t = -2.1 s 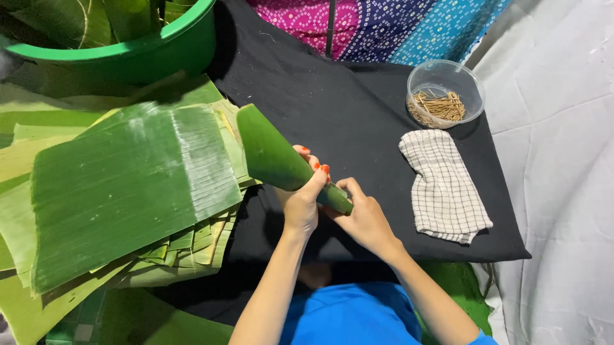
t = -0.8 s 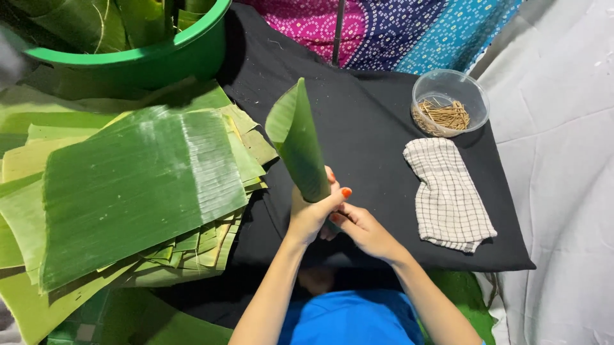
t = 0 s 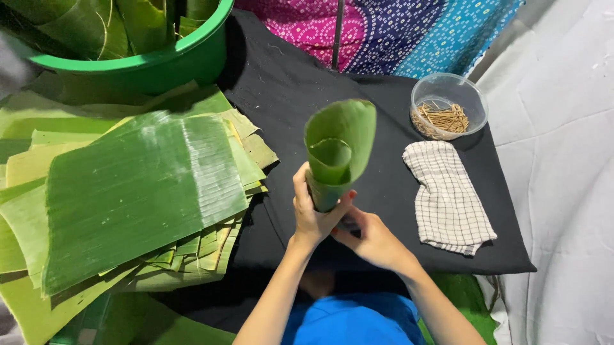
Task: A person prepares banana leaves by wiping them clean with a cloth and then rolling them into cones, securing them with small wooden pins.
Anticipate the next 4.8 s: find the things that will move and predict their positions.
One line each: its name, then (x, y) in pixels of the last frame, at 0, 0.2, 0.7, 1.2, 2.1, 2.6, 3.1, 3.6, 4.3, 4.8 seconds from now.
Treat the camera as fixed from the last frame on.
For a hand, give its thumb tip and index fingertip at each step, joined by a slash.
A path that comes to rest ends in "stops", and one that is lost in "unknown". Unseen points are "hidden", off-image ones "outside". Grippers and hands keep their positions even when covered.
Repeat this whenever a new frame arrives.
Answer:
rolled banana leaf cone: (334, 163) (342, 164) (328, 156) (364, 156) (345, 166) (372, 158) (425, 123) (416, 114) (426, 111) (421, 109)
left hand: (355, 193)/(317, 163) (361, 202)/(321, 164) (351, 192)/(315, 160) (350, 199)/(334, 155) (330, 182)/(344, 170) (355, 170)/(368, 165) (405, 132)/(418, 133) (406, 117)/(415, 120) stops
right hand: (331, 233)/(329, 226) (332, 232)/(330, 201) (328, 231)/(331, 190) (332, 197)/(357, 161) (344, 182)/(345, 173) (372, 174)/(369, 170) (427, 136)/(420, 132) (459, 108)/(452, 101) (445, 96)/(443, 95) (434, 119)/(441, 115)

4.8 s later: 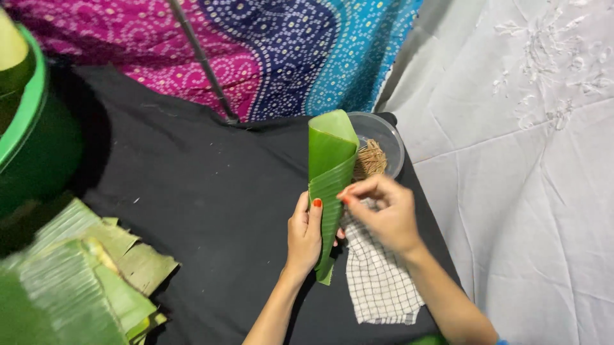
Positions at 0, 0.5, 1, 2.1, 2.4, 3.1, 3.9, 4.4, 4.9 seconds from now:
rolled banana leaf cone: (329, 182) (249, 248) (218, 280) (232, 271) (237, 265) (230, 272) (223, 283) (225, 289) (235, 280)
small wooden pin: hidden (258, 270) (216, 306) (234, 281) (241, 269) (236, 271) (229, 280) (231, 289) (236, 287)
left hand: (315, 200)/(328, 191) (235, 273)/(253, 251) (214, 299)/(213, 269) (226, 305)/(224, 267) (229, 292)/(241, 262) (223, 277)/(230, 268) (222, 288)/(223, 283) (221, 294)/(217, 298) (218, 299)/(232, 284)
right hand: (342, 202)/(348, 195) (261, 276)/(266, 278) (225, 304)/(228, 314) (240, 278)/(237, 275) (247, 266)/(243, 263) (239, 269)/(239, 266) (230, 276)/(231, 275) (236, 288)/(234, 279) (243, 280)/(250, 227)

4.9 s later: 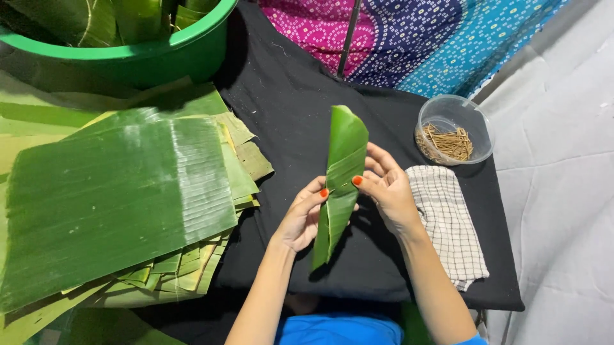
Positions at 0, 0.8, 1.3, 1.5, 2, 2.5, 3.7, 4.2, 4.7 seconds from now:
rolled banana leaf cone: (342, 180) (309, 166) (343, 242) (369, 258) (368, 235) (357, 150) (339, 151) (351, 170) (354, 171)
left hand: (326, 189)/(336, 184) (348, 214)/(339, 176) (366, 215)/(361, 200) (380, 216)/(373, 201) (373, 200)/(360, 179) (342, 196)/(354, 166) (354, 206)/(342, 176) (359, 216)/(345, 180) (351, 217)/(347, 183)
right hand: (352, 179)/(363, 143) (334, 243)/(334, 159) (328, 225)/(332, 209) (332, 207)/(329, 198) (339, 201)/(344, 190) (344, 217)/(342, 205) (336, 220)/(333, 197) (341, 218)/(340, 187) (340, 219)/(338, 193)

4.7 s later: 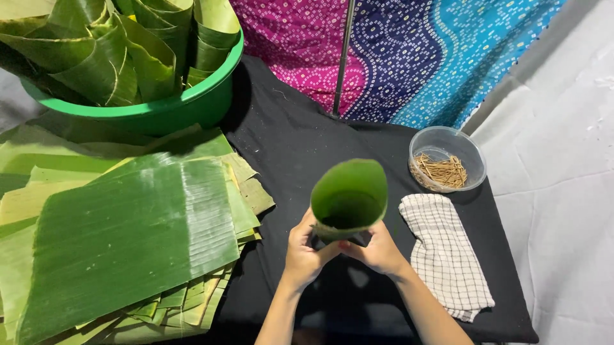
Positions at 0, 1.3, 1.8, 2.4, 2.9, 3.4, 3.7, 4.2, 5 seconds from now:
rolled banana leaf cone: (348, 201) (364, 165) (347, 172) (270, 127) (122, 46) outside outside outside outside
left hand: (347, 244)/(341, 213) (351, 242)/(336, 206) (337, 241)/(333, 210) (234, 223)/(228, 193) (132, 141)/(118, 118) outside outside outside (28, 44)/(40, 22)
right hand: (338, 247)/(336, 222) (351, 213)/(357, 184) (347, 219)/(343, 200) (257, 205)/(251, 180) (132, 134)/(135, 110) outside outside outside (72, 29)/(87, 28)

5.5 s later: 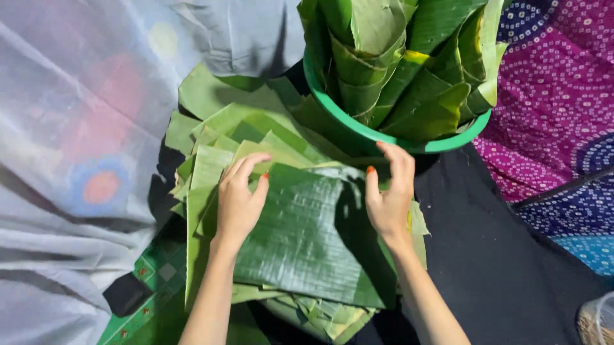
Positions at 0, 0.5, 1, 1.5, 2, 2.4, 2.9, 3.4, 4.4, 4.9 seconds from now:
glossy dark green banana leaf sheet: (312, 235) (318, 217) (317, 220) (317, 223) (388, 268) (443, 320) (451, 327) (464, 331) (446, 307) (306, 235)
left hand: (264, 179)/(272, 160) (263, 232)/(245, 206) (264, 240)/(241, 210) (255, 239)/(246, 220) (326, 255)/(323, 232) (390, 296)/(391, 273) (391, 310)/(391, 279) (397, 311)/(398, 283) (395, 303)/(397, 275) (237, 251)/(223, 226)
right hand: (371, 168)/(378, 141) (377, 248)/(387, 229) (373, 254)/(404, 236) (383, 253)/(401, 237) (455, 328)/(481, 310) outside outside outside outside (381, 248)/(409, 226)

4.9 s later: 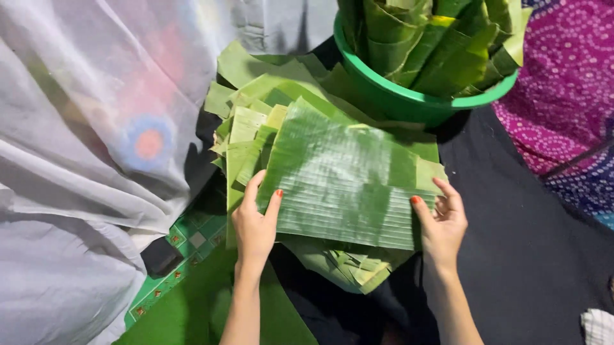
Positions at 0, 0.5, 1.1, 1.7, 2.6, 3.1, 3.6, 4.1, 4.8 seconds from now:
glossy dark green banana leaf sheet: (341, 182) (326, 181) (315, 178) stops
pale green banana leaf sheet: (278, 79) (278, 79) (278, 79) (279, 74) (275, 84) (272, 70) (250, 30) (252, 8) (330, 191)
left hand: (279, 193)/(266, 171) (261, 194)/(245, 174) (249, 134)/(229, 121) (231, 91)/(226, 88) (226, 99)/(228, 98) (224, 82)/(223, 84) (192, 48)/(192, 51) (148, 33)/(135, 39) (270, 211)/(255, 196)
right hand: (410, 197)/(437, 176) (387, 199)/(393, 186) (386, 160)/(385, 149) (411, 179)/(410, 168) (328, 105)/(333, 104) (323, 88)/(325, 88) (314, 71)/(311, 61) (354, 5)/outside (387, 167)/(384, 148)

